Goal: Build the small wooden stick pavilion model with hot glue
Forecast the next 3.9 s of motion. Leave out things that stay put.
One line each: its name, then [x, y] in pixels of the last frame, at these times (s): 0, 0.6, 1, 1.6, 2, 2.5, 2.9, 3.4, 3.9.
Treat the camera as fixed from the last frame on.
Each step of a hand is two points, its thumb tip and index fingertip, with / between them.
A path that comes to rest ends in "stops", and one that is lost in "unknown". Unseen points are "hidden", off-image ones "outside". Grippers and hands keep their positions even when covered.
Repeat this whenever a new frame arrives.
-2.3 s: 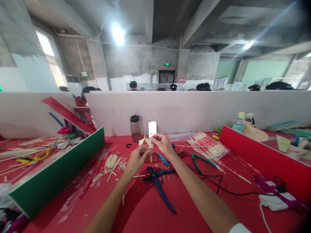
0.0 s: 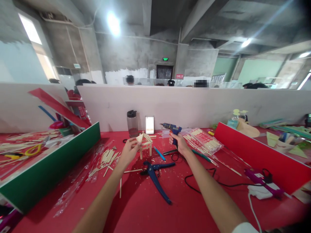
blue hot glue gun: [173, 130] [160, 141] [158, 142] [158, 141] [159, 141] [160, 141] [160, 140] [161, 141] [167, 138]
right hand: [171, 133]/[172, 137] [156, 143]/[156, 143] [154, 144]/[155, 144] [154, 143]/[155, 144] [155, 144]/[156, 144] [157, 143]/[157, 142] [156, 143]/[156, 142] [157, 143]/[157, 147] [177, 136]/[161, 143]

